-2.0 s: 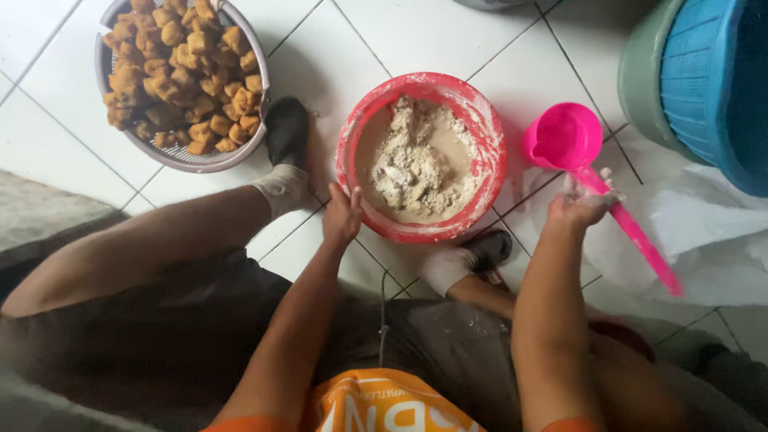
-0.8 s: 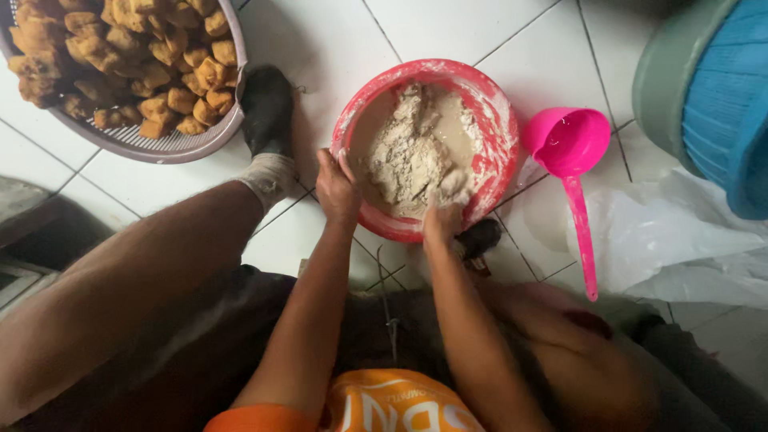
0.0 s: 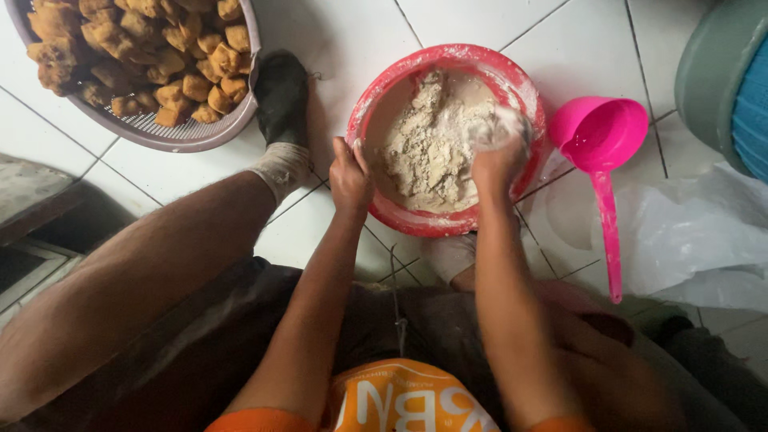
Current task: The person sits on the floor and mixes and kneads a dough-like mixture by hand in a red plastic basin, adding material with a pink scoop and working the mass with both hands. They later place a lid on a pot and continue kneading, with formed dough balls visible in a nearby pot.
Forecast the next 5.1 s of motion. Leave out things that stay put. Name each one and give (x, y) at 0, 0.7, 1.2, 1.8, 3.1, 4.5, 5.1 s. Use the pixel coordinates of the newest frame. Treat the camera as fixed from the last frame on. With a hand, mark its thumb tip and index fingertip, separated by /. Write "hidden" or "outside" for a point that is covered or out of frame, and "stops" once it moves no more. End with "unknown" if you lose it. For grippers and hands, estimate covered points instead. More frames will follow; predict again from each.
red plastic basin: (445, 140) (444, 144) (452, 138) (431, 152) (433, 159) (430, 182) (431, 208)
pink long-handled scoop: (600, 149) (600, 149) (600, 149) (600, 149) (600, 149) (590, 171) (596, 166)
beige dough mass: (434, 146) (434, 147) (437, 142) (427, 150) (429, 148) (431, 191) (431, 191)
left hand: (359, 144)/(349, 144) (355, 142)/(348, 148) (364, 136)/(356, 142) (386, 227)/(356, 210) (343, 152)/(340, 158) (338, 180)/(338, 181) (432, 226)/(431, 189)
right hand: (479, 132)/(500, 116) (472, 172)/(476, 141) (478, 139)/(486, 122) (442, 209)/(469, 168) (418, 177)/(438, 148) (580, 240)/(607, 243) (584, 274)/(601, 281)

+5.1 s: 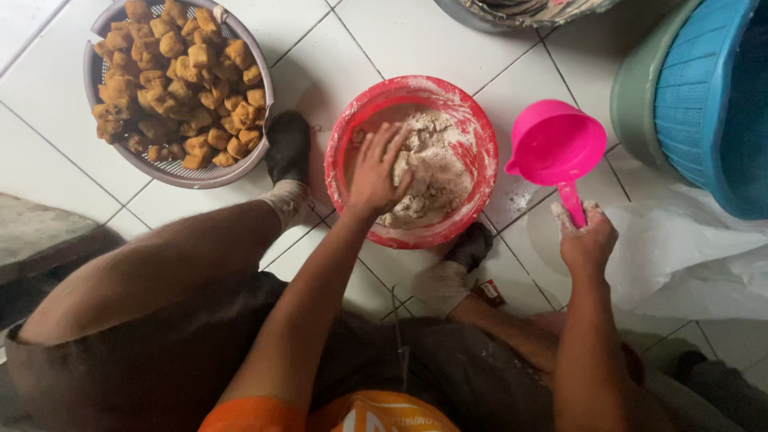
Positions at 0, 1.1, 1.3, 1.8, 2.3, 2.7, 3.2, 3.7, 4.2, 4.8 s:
red plastic basin: (412, 162) (412, 162) (412, 162) (412, 162) (412, 162) (412, 162) (414, 161) (410, 155) (414, 145) (402, 144)
pink long-handled scoop: (562, 158) (508, 143) (532, 139) (537, 142) (559, 152) (554, 155) (562, 160) (552, 160) (539, 145) (539, 145)
beige dough mass: (422, 172) (422, 172) (422, 172) (422, 172) (422, 172) (422, 172) (422, 172) (422, 172) (404, 150) (391, 144)
left hand: (412, 168)/(405, 128) (433, 171)/(438, 160) (425, 163)/(425, 153) (425, 167)/(417, 150) (398, 141)/(395, 131) (363, 140)/(354, 122) (325, 156)/(323, 165) (325, 151)/(326, 159) (324, 142)/(323, 149) (311, 142)/(313, 151)
right hand: (555, 208)/(572, 215) (513, 199)/(536, 201) (525, 199)/(546, 206) (535, 199)/(558, 205) (551, 205)/(570, 213) (546, 206)/(564, 217) (552, 204)/(554, 216) (554, 197)/(574, 194) (405, 174)/(414, 136) (398, 166)/(429, 130)

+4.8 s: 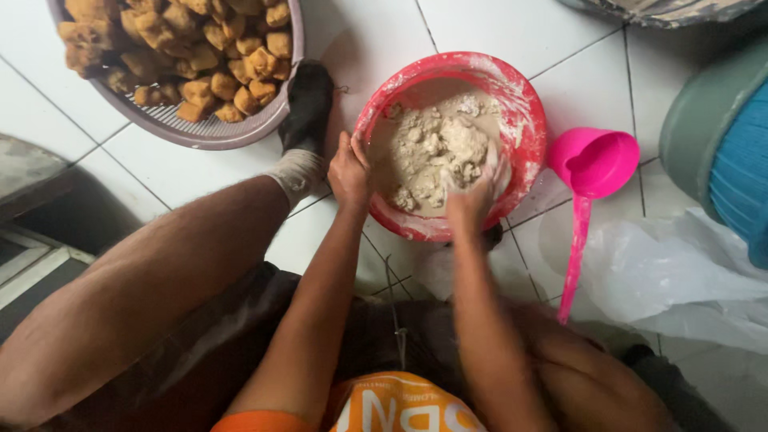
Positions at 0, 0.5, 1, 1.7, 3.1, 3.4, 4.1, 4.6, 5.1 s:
left hand: (355, 136)/(354, 143) (360, 138)/(358, 146) (363, 137)/(361, 145) (361, 142)/(363, 150) stops
right hand: (446, 177)/(492, 148) (486, 162)/(488, 163) (464, 112)/(493, 108) (477, 167)/(488, 161) (447, 156)/(452, 147) (468, 148)/(459, 147) (435, 172)/(449, 162) (412, 186)/(435, 158) (438, 142)/(458, 90)

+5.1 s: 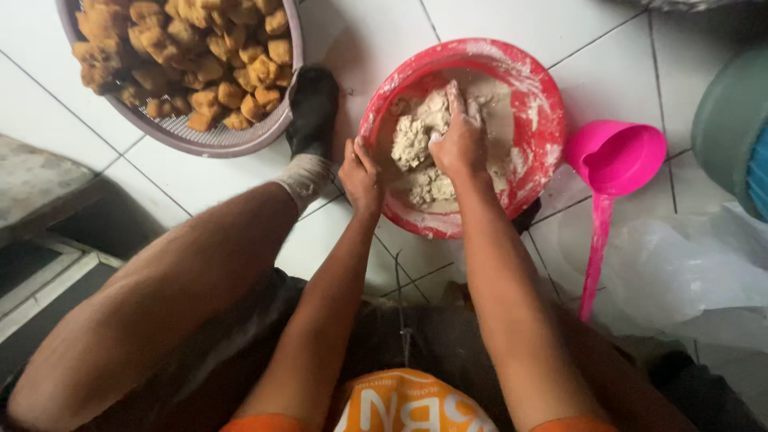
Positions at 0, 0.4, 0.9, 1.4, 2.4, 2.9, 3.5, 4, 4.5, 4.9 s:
red plastic basin: (462, 138) (464, 180) (468, 181) (474, 181) (477, 175) (470, 184) (477, 176) (472, 181) (468, 191) (473, 191)
beige dough mass: (428, 140) (452, 164) (446, 170) (446, 181) (450, 180) (455, 174) (455, 184) (452, 183) (454, 192) (467, 181)
left hand: (359, 139)/(363, 150) (393, 135)/(387, 144) (408, 130)/(398, 138) (409, 128)/(398, 137) (410, 126)/(400, 137) (406, 135)/(399, 145) (413, 129)/(402, 140) (410, 130)/(399, 142) (407, 140)/(396, 153) (410, 140)/(398, 154)
right hand: (437, 135)/(455, 79) (470, 153)/(506, 133) (455, 127)/(473, 107) (432, 141)/(462, 115) (430, 138)/(448, 120) (431, 226)/(451, 182) (429, 144)/(448, 142) (416, 179)/(430, 151) (463, 267)/(456, 233) (414, 191)/(436, 144)

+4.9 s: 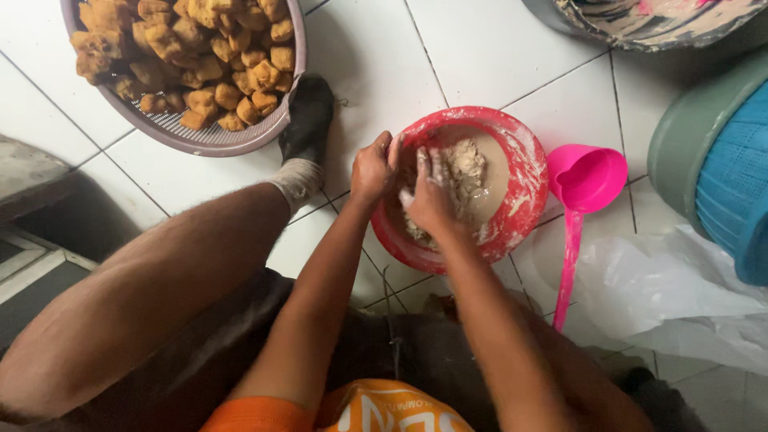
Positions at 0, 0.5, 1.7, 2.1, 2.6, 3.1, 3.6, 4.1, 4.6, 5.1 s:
red plastic basin: (460, 190) (460, 191) (464, 205) (468, 205) (472, 220) (411, 198) (351, 150) (346, 97) (323, 142) (318, 132)
beige dough mass: (452, 182) (454, 184) (444, 200) (454, 204) (455, 214) (380, 229) (327, 180) (316, 132) (320, 164) (330, 146)
left hand: (401, 137)/(388, 151) (399, 140)/(387, 153) (389, 188)/(374, 183) (396, 187)/(381, 182) (404, 197)/(385, 179) (335, 226)/(323, 217) (295, 217)/(278, 208) (331, 194)/(313, 199) (310, 237)/(290, 241) (297, 241)/(279, 228)
right hand: (401, 190)/(424, 145) (409, 192)/(430, 153) (464, 202)/(481, 169) (464, 203)/(492, 166) (470, 194)/(484, 166) (325, 180)/(328, 133) (268, 133)/(266, 96) (254, 144)/(245, 117) (312, 232)/(289, 204) (346, 133)/(402, 94)

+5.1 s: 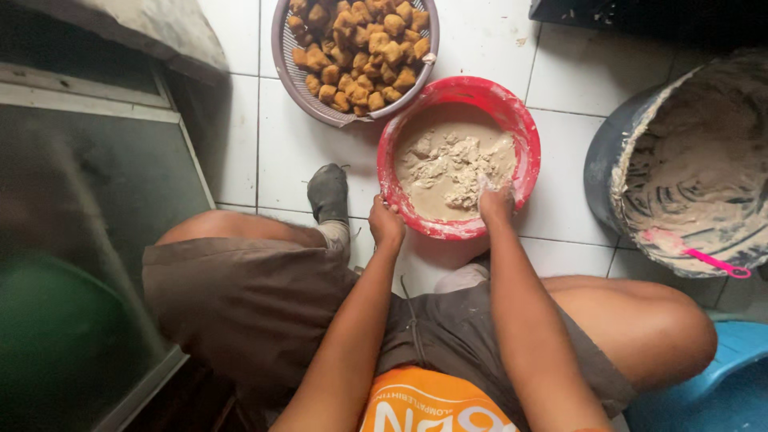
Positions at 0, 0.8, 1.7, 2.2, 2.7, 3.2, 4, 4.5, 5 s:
left hand: (393, 208)/(387, 194) (398, 200)/(391, 185) (399, 202)/(390, 188) (396, 205)/(390, 192) (397, 202)/(388, 189) (397, 204)/(388, 190) (405, 204)/(397, 193) (409, 201)/(397, 192) (407, 209)/(394, 196)
right hand: (478, 168)/(514, 170) (496, 154)/(516, 149) (459, 188)/(492, 158) (437, 211)/(474, 175) (436, 214)/(449, 184) (451, 199)/(459, 187) (502, 141)/(515, 140) (498, 133)/(495, 135) (456, 170)/(489, 146)

